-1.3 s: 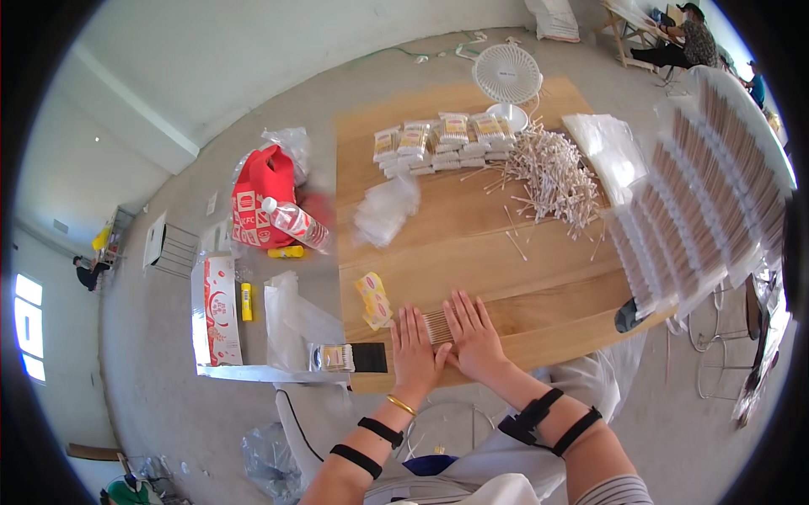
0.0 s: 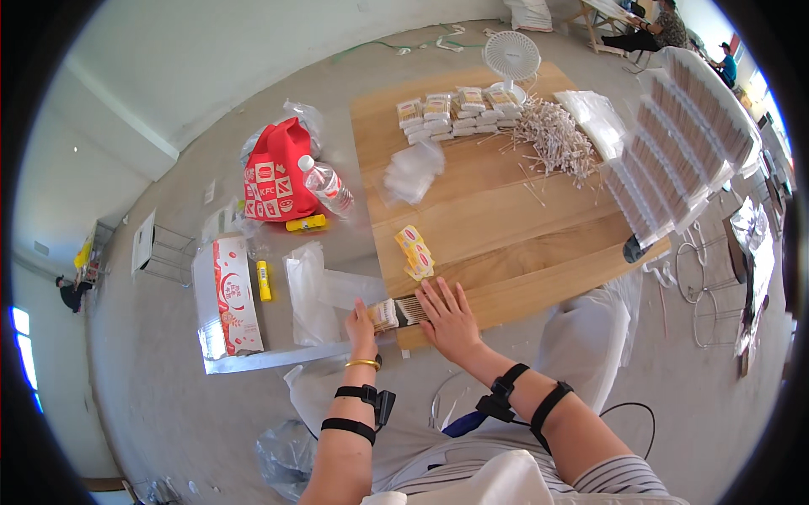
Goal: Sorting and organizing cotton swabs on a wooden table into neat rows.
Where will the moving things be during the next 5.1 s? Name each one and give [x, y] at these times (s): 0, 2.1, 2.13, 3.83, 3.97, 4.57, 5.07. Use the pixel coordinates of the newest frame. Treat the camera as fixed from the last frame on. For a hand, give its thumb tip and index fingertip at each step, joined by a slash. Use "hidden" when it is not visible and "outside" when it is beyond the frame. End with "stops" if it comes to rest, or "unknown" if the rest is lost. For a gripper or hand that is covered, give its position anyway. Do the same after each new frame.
clear swab packet with yellow label: [383, 314] [398, 308] [392, 311] [341, 327] [365, 346] [424, 393] [439, 390]
left hand: [356, 298]/[371, 310] [390, 303]/[387, 303] [389, 304]/[385, 305] [316, 345]/[318, 323] [338, 359]/[328, 332] [430, 400]/[432, 375] [450, 403]/[445, 376]
right hand: [422, 322]/[422, 288] [419, 311]/[409, 294] [413, 313]/[402, 297] [361, 333]/[357, 328] [385, 343]/[381, 338] [432, 427]/[405, 423] [457, 407]/[447, 398]

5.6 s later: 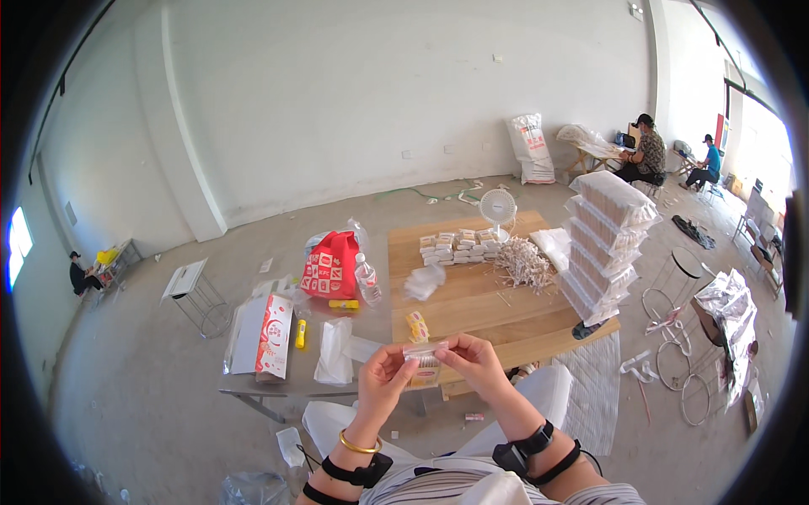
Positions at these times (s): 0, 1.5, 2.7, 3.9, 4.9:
clear swab packet with yellow label: [423, 364] [434, 370] [448, 368] [447, 383] [417, 387]
left hand: [413, 360]/[412, 349] [427, 362]/[420, 363] [449, 359]/[445, 357] [447, 375]/[443, 368] [405, 377]/[402, 380]
right hand: [438, 353]/[435, 350] [436, 361]/[439, 360] [450, 363]/[452, 358] [447, 367]/[450, 367] [452, 368]/[455, 368]

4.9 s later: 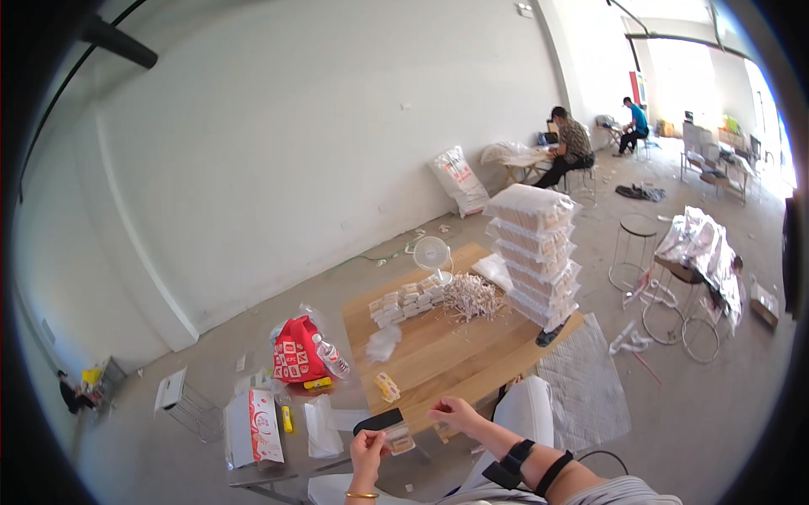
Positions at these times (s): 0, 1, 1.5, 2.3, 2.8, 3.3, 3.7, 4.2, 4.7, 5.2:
clear swab packet with yellow label: [398, 439] [404, 437] [402, 429] [421, 425] [422, 422] [426, 422] [435, 427] [438, 414] [434, 424] [432, 421]
left hand: [385, 433]/[383, 437] [403, 434]/[396, 435] [387, 426]/[380, 429] [416, 419]/[409, 422] [415, 415]/[411, 415] [424, 417]/[423, 414] [425, 414]/[427, 415] [442, 420]/[447, 427] [419, 419]/[433, 428] [428, 417]/[425, 419]
right hand: [425, 414]/[429, 413] [409, 430]/[411, 430] [406, 420]/[411, 419] [425, 415]/[430, 417] [426, 415]/[433, 415] [425, 418]/[431, 413] [426, 412]/[431, 408] [435, 401]/[439, 401] [435, 405]/[435, 408] [430, 414]/[433, 414]

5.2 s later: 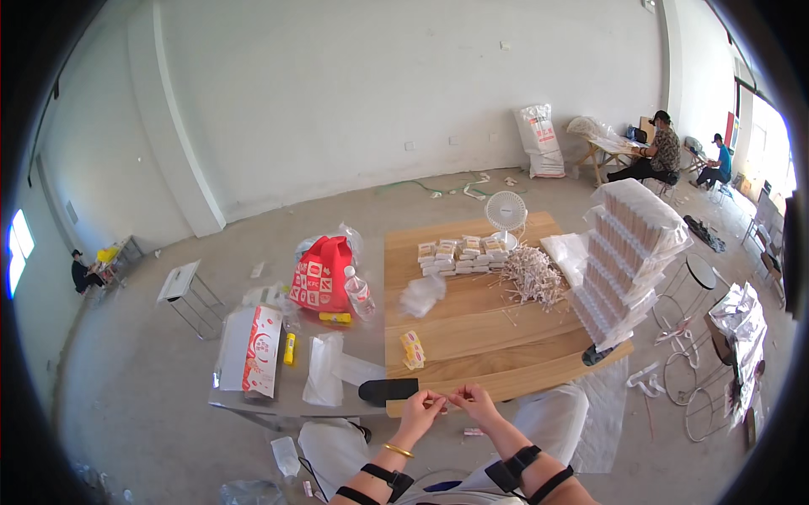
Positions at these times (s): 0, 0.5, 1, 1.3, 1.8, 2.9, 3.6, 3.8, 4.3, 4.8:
clear swab packet with yellow label: [447, 404] [448, 407] [453, 401] [402, 347] [409, 258] [422, 251] [428, 250] stops
left hand: [446, 400]/[441, 400] [449, 401]/[447, 396] [450, 408]/[445, 400] [410, 347]/[406, 347] [413, 253]/[406, 261] [436, 271]/[425, 230] [436, 272]/[451, 232] [440, 269]/[451, 226] [414, 297]/[411, 293] [412, 292]/[411, 291]
right hand: [448, 396]/[451, 395] [454, 403]/[454, 395] [458, 397]/[453, 400] [465, 376]/[461, 377] [478, 376]/[476, 377] [485, 377]/[482, 377] [486, 378]/[482, 377] [485, 377]/[482, 376] stops

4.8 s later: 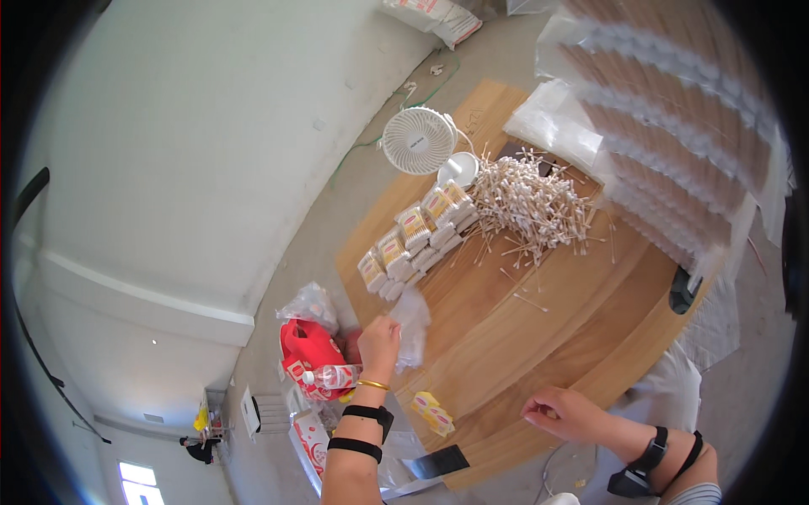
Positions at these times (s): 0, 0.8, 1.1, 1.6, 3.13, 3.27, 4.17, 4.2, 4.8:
small empty clear plastic bag: [399, 323] [484, 422] [481, 417] [488, 407] [473, 439] [475, 441] [473, 503] [468, 503] [423, 462]
left hand: [398, 328]/[395, 327] [495, 433]/[489, 429] [487, 418]/[479, 424] [484, 421]/[480, 424] [480, 442]/[465, 421] [480, 445]/[468, 422] [494, 501]/[470, 487] [486, 501]/[462, 488] [445, 463]/[422, 448]
right hand: [528, 418]/[527, 414] [499, 419]/[499, 415] [495, 424]/[497, 419] [487, 430]/[491, 421] [480, 436]/[484, 434] [477, 438]/[479, 435] [484, 488]/[492, 489] [484, 489]/[492, 490] [513, 475]/[519, 479]

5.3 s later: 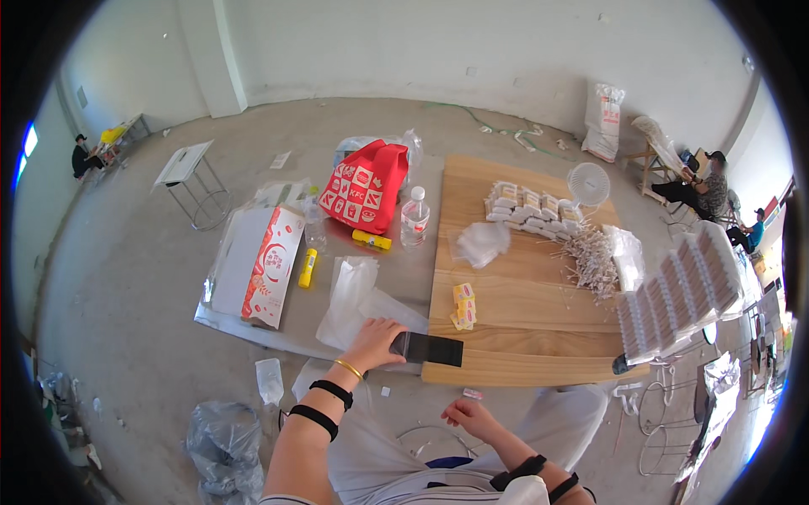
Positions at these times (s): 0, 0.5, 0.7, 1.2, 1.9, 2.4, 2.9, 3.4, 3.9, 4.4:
long translucent plastic strip: [393, 312] [393, 312] [393, 312] [393, 312] [374, 303] [359, 287] [350, 291] stops
clear bottle with green cap: [315, 218] [315, 218] [315, 218] [315, 218] [315, 218] [315, 218] [315, 218] [315, 218] [304, 221] [281, 250]
left hand: [402, 361]/[404, 331] [430, 361]/[426, 331] [418, 348]/[410, 324] [380, 338]/[370, 318] [356, 285]/[345, 271] [352, 286]/[342, 269] [375, 324]/[350, 295] [327, 242]/[299, 230] [304, 240]/[291, 237] [294, 295]/[279, 266]
right hand: [446, 410]/[442, 417] [448, 410]/[445, 415] [450, 406]/[447, 412] [448, 410]/[446, 413] [448, 417]/[447, 418] [474, 389]/[474, 393] [497, 359]/[510, 340] [497, 364]/[512, 344] [498, 368]/[513, 347] [502, 361]/[514, 341]

